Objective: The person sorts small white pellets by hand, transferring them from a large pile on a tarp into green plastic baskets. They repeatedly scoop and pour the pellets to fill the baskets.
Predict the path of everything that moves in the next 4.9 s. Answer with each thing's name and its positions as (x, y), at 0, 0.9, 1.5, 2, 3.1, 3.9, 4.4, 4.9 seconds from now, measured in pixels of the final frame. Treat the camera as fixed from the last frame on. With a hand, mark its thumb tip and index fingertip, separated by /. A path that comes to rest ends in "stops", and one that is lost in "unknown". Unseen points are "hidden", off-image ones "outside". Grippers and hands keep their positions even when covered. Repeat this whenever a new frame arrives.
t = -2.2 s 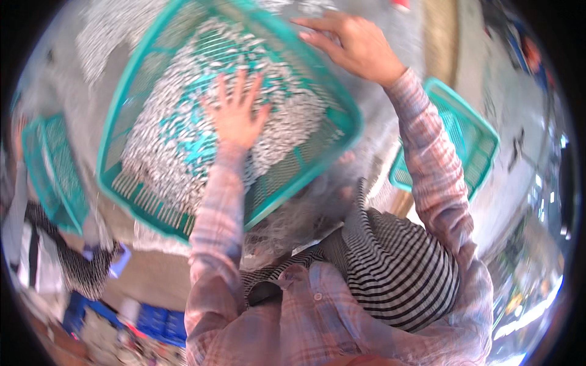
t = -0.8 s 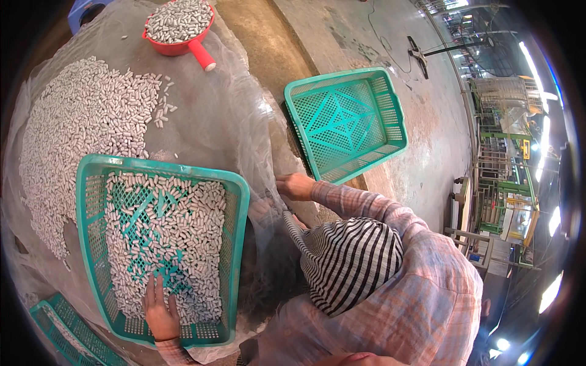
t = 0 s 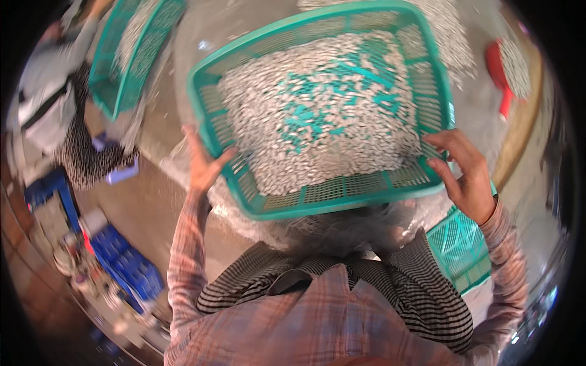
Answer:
green plastic basket: (322, 112) (286, 131) (295, 126) (287, 148) (287, 143) (308, 107) (316, 130) (336, 122)
batch of small white pellets: (319, 113) (309, 123) (299, 125) (318, 148) (307, 144) (317, 105) (279, 124) (334, 124)
left hand: (233, 152)/(203, 124) (210, 183)/(196, 135) (214, 181)/(199, 138) (211, 201)/(196, 162) (211, 198)/(192, 153) (350, 170)/(369, 152) (268, 99)/(245, 82) (321, 167)/(329, 135)
right hand: (439, 159)/(437, 141) (268, 130)/(263, 101) (240, 160)/(224, 133) (294, 101)/(307, 72) (315, 111)/(313, 81) (383, 135)/(391, 118) (375, 122)/(386, 97) (435, 135)/(452, 91)

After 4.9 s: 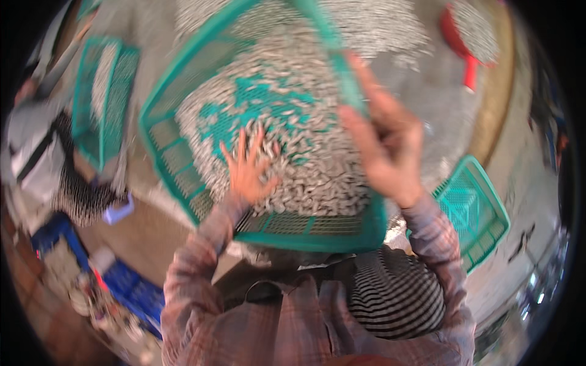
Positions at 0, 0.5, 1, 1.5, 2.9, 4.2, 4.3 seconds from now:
green plastic basket: (270, 128) (276, 148) (261, 141) (259, 142) (265, 133) stops
batch of small white pellets: (279, 128) (292, 143) (274, 136) (278, 132) (264, 135) stops
left hand: (279, 172)/(275, 140) (323, 180)/(328, 145) (364, 169)/(371, 131) (288, 76)/(259, 58) (339, 49)/(317, 39) (210, 187)/(200, 156) (206, 192)/(191, 163)
right hand: (342, 114)/(351, 59) (398, 102)/(406, 48) (381, 70)/(381, 28) (381, 66)/(384, 24) (378, 73)/(381, 28) (413, 69)/(411, 41) (398, 75)/(393, 46)

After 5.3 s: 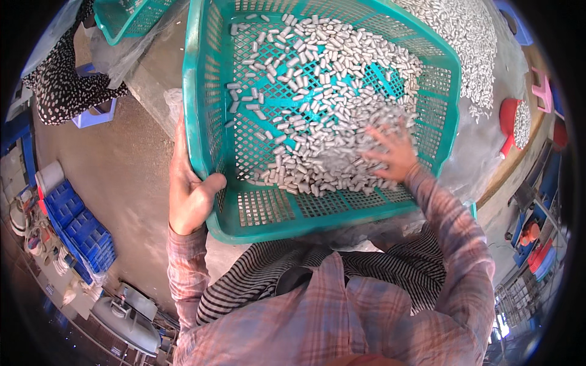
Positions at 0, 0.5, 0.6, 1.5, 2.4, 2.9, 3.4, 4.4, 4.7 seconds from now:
green plastic basket: (319, 110) (325, 101) (328, 101) (327, 82) (332, 95) (374, 83) (351, 91) (347, 90) (351, 95)
batch of small white pellets: (334, 108) (316, 100) (317, 100) (320, 87) (331, 100) (364, 83) (348, 91) stops
left hand: (216, 183)/(189, 106) (212, 165)/(175, 82) (215, 165)/(174, 78) (223, 147)/(192, 71) (369, 74)/(365, 46) (420, 96)/(421, 65) (380, 95)/(377, 58) (175, 62)/(171, 57) (184, 48)/(178, 47)
right hand: (362, 165)/(351, 143) (320, 174)/(302, 153) (362, 155)/(353, 132) (305, 95)/(306, 60) (442, 141)/(444, 126) (488, 112)/(491, 94) (462, 127)/(466, 112) (465, 133)/(458, 128) (468, 138)/(461, 134)

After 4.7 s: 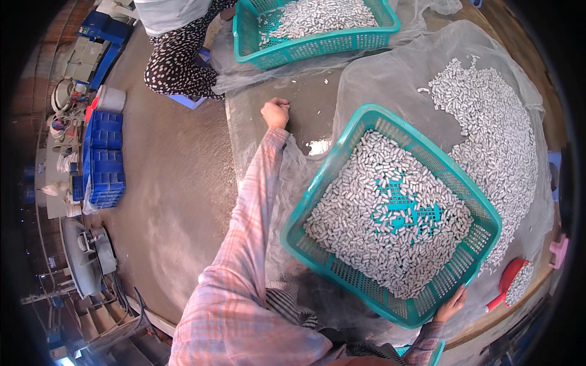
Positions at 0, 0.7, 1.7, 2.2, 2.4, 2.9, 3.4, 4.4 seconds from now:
green plastic basket: (390, 214) (392, 218) (389, 220) (388, 220) (389, 219) (390, 214) (390, 212) (389, 231)
batch of small white pellets: (386, 213) (386, 213) (386, 213) (386, 213) (386, 213) (386, 213) (386, 213) (391, 244)
left hand: (288, 104)/(284, 100) (327, 85)/(325, 82) (317, 77)/(314, 78) (295, 82)/(289, 81) (301, 90)/(298, 90) (316, 111)/(315, 108) (294, 118)/(293, 115) (301, 168)/(304, 147)
right hand: (462, 288)/(459, 283) (461, 292)/(456, 290) (455, 301)/(459, 295) (455, 302)/(466, 292) (454, 300)/(463, 291) (461, 287)/(455, 284) (464, 285)/(458, 280) (472, 290)/(471, 284)

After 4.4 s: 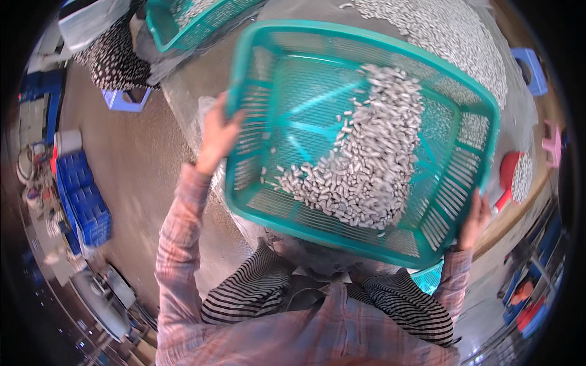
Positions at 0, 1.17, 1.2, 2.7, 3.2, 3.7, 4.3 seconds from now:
green plastic basket: (355, 142) (430, 173) (434, 174) (440, 166) (437, 176) (442, 173) (431, 167)
batch of small white pellets: (366, 160) (384, 162) (386, 161) (403, 149) (390, 152) stops
left hand: (242, 109)/(239, 90) (352, 201)/(377, 183) (356, 187)/(379, 167) (443, 127)/(445, 110) (388, 118)/(382, 83) (353, 164)/(369, 139) (359, 181)/(378, 159)
right hand: (474, 190)/(470, 185) (491, 220)/(503, 199) (490, 218)/(503, 197) (494, 206)/(507, 186) (489, 218)/(501, 198) stops

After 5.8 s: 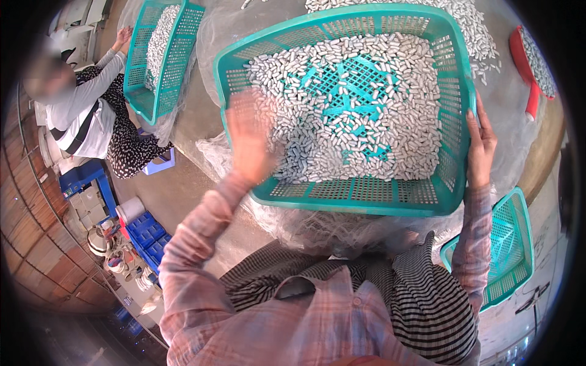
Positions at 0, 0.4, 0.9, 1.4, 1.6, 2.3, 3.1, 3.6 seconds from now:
green plastic basket: (346, 110) (327, 120) (276, 143) (269, 146) (269, 146) (266, 144) (282, 130) (322, 113)
batch of small white pellets: (344, 108) (326, 120) (300, 138) (314, 131) (325, 131) (313, 128) (295, 121) (309, 118)
left hand: (288, 142)/(286, 105) (237, 170)/(228, 139) (206, 196)/(185, 152) (206, 202)/(183, 155) (212, 201)/(181, 151) (203, 194)/(172, 142) (211, 173)/(188, 128) (258, 154)/(237, 124)
right hand: (470, 114)/(472, 95) (481, 109)/(482, 94) (389, 139)/(377, 106) (314, 195)/(292, 177) (346, 117)/(339, 86) (298, 98)/(295, 65) (285, 172)/(267, 149) (436, 117)/(442, 97)

